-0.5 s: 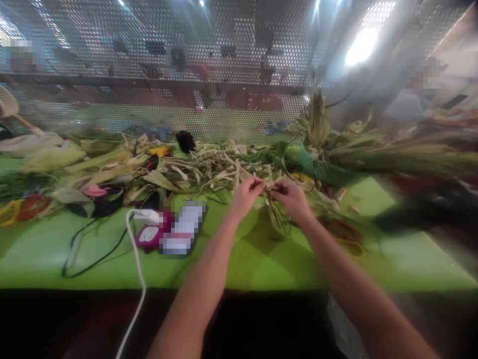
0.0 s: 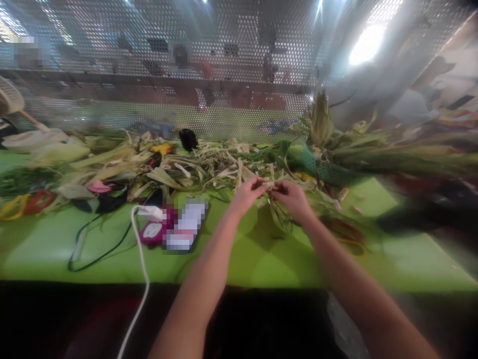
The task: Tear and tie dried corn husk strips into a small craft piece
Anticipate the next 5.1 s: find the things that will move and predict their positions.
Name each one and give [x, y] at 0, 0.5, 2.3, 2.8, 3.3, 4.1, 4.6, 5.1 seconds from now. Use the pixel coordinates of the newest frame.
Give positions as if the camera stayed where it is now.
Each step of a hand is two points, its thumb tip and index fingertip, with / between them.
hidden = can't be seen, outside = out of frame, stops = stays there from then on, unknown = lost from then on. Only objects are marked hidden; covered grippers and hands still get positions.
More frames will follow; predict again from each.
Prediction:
wide pale dried corn husk: [245, 173] [245, 173] [245, 173] [245, 173] [245, 173] [245, 173] [246, 177] [254, 166]
left hand: [268, 184]/[266, 185] [259, 177]/[255, 180] unknown
right hand: [268, 192]/[270, 189] [269, 190]/[269, 189] [260, 211]/[254, 207] [261, 210]/[254, 206] [294, 180]/[292, 176] [279, 181]/[277, 180] [254, 177]/[255, 178] [262, 174]/[266, 178]

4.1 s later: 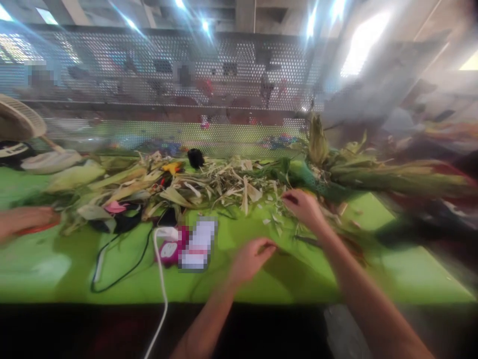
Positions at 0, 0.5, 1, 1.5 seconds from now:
wide pale dried corn husk: [252, 192] [252, 193] [261, 187] [271, 185]
left hand: [276, 248]/[279, 249] [259, 219]/[262, 218] [262, 197]/[258, 194] [258, 190]/[258, 193]
right hand: [283, 199]/[281, 198] [258, 193]/[259, 194] [268, 193]/[271, 196] [279, 190]/[280, 193]

